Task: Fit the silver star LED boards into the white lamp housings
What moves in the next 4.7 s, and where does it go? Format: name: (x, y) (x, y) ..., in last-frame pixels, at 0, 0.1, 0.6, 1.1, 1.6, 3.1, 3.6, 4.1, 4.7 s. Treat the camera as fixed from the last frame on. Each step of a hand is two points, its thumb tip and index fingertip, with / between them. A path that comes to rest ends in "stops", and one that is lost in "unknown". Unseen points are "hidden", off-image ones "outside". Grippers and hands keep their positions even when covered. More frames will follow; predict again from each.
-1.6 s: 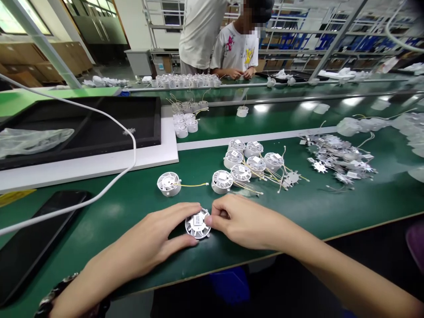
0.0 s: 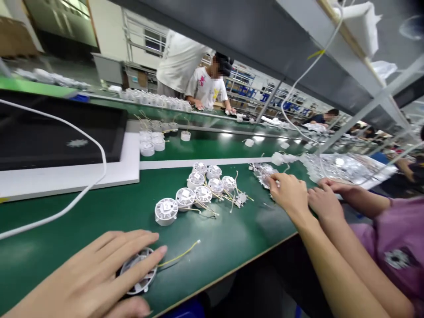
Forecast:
white lamp housing: hidden hidden (127, 280) (127, 280) (134, 276) (142, 275) (128, 273) (227, 229) (242, 230)
silver star LED board: hidden (259, 176) (156, 215) (152, 239) (137, 271) (144, 271) (135, 263) (228, 226) (243, 227)
right hand: (268, 179)/(264, 184) (258, 174)/(254, 181) (167, 215)/(174, 233) (165, 226)/(168, 243) (150, 262)/(160, 278) (172, 261)/(163, 279) (118, 299)/(134, 256) (218, 236)/(217, 216) (244, 195)/(242, 195)

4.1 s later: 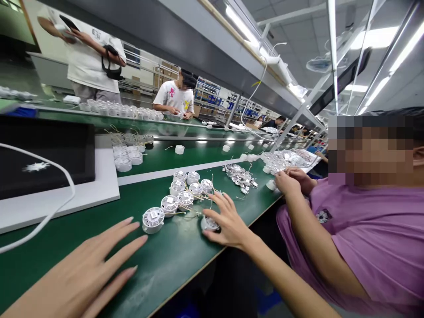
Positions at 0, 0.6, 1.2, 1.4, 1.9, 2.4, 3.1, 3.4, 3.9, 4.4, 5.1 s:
white lamp housing: (153, 220) (156, 218) (150, 221) (147, 223) (135, 238) (132, 250) (128, 271) (125, 283) (127, 240) (121, 247) (122, 250)
silver star LED board: (153, 216) hidden hidden hidden hidden hidden hidden (124, 280) (127, 237) (122, 243) (120, 250)
white lamp housing: (211, 225) (222, 224) (222, 224) (222, 224) (222, 224) (220, 237) (222, 224) (175, 243) (167, 213) (167, 222) (177, 199)
silver star LED board: (211, 223) (223, 221) (223, 221) (223, 221) (223, 221) (221, 235) (223, 222) (175, 240) (166, 211) (166, 219) (177, 195)
white lamp housing: (170, 205) (167, 206) (162, 208) (160, 209) (149, 215) (166, 232) (126, 221) (103, 227) (105, 231) (97, 239) (106, 229)
white lamp housing: (207, 186) (207, 186) (207, 186) (207, 186) (224, 191) (219, 214) (229, 209) (174, 219) (165, 197) (162, 204) (170, 180)
left hand: (134, 254)/(155, 230) (168, 220)/(172, 212) (157, 223)/(168, 213) (154, 224)/(166, 214) (150, 229)/(157, 214) (162, 241)/(175, 227) (130, 243)/(136, 223) (111, 299)/(145, 270) (126, 255)/(135, 226) (124, 259)/(125, 228) (110, 275)/(126, 239)
right hand: (204, 233)/(201, 216) (221, 194)/(220, 194) (234, 175)/(234, 176) (236, 178)/(238, 183) (219, 185)/(216, 179) (211, 256)/(206, 227) (215, 234)/(216, 219) (166, 270)/(160, 229) (157, 230)/(153, 195) (159, 242)/(150, 204) (168, 221)/(157, 187)

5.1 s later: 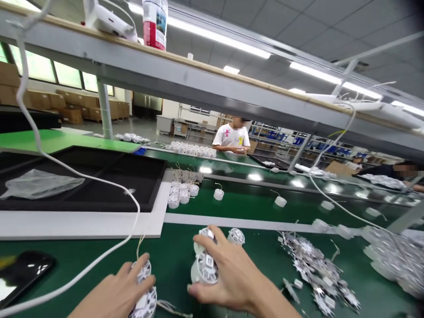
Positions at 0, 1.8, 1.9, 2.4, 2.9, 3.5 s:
white lamp housing: hidden (210, 244) (210, 246) (204, 225) (204, 250) (192, 255)
white lamp housing: hidden (238, 262) (238, 262) (225, 262) (217, 264) (210, 277)
left hand: outside/(152, 286) (206, 236)/(215, 222) (205, 259)/(220, 243) (209, 228)/(210, 216) (196, 271)/(201, 242) (194, 241)/(196, 237)
right hand: (189, 303)/(192, 240) (239, 292)/(224, 241) (235, 286)/(227, 246) (221, 281)/(218, 250) (203, 286)/(210, 231) outside/(189, 247)

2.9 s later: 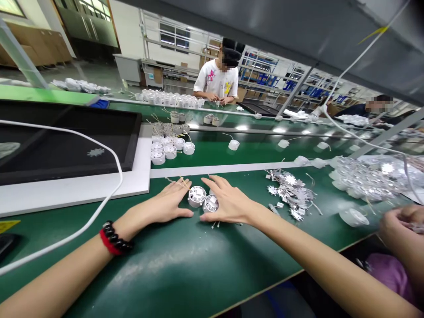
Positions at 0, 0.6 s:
white lamp housing: (197, 196) (184, 203)
white lamp housing: (211, 205) (204, 215)
left hand: (191, 213)/(193, 190) (184, 191)/(186, 187)
right hand: (199, 223)/(201, 180) (204, 247)/(181, 197)

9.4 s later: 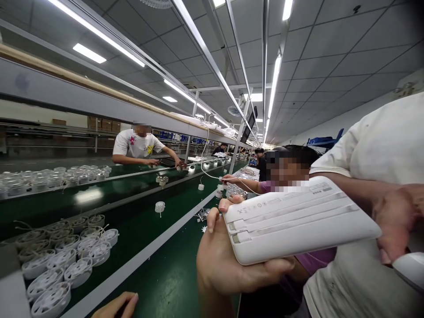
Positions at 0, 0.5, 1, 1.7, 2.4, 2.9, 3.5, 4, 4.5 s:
white lamp housing: (160, 208) (160, 208) (160, 208) (120, 233) hidden hidden hidden hidden hidden
bunch of white lamp housings: (89, 254) (89, 254) (89, 254) (89, 254) (87, 264) (133, 308) (150, 313) outside outside
right hand: (189, 214)/(195, 195) (205, 203)/(211, 184) (202, 208)/(189, 195) (112, 228)/(115, 221) (80, 246)/(84, 241) (139, 270)/(142, 281) (168, 281)/(159, 262) (124, 251)/(122, 244) (58, 295)/(57, 280)

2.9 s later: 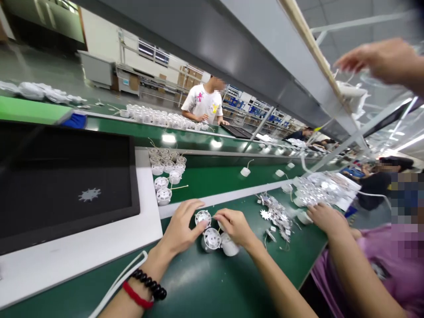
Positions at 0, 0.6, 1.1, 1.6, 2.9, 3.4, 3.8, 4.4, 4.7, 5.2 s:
bunch of white lamp housings: (213, 237) (224, 249) (211, 248) stops
bunch of white lamp housings: (164, 187) (164, 187) (164, 187) (165, 188) (238, 236) stops
white lamp housing: hidden hidden hidden hidden (164, 179) (164, 179) (164, 179) (162, 184) (164, 187) (175, 220)
left hand: (209, 222)/(206, 208) (217, 267)/(222, 226) (215, 234)/(215, 225) (212, 228)/(208, 228) (207, 219)/(204, 220) (207, 220)/(203, 225) (208, 222)/(204, 225) (208, 223)/(205, 224) (207, 223)/(205, 224) (229, 254)/(221, 253)
right hand: (217, 212)/(215, 220) (238, 236)/(228, 215) (206, 190)/(204, 184) (165, 191)/(165, 183) (245, 199)/(236, 182) (176, 162)/(177, 157) unknown

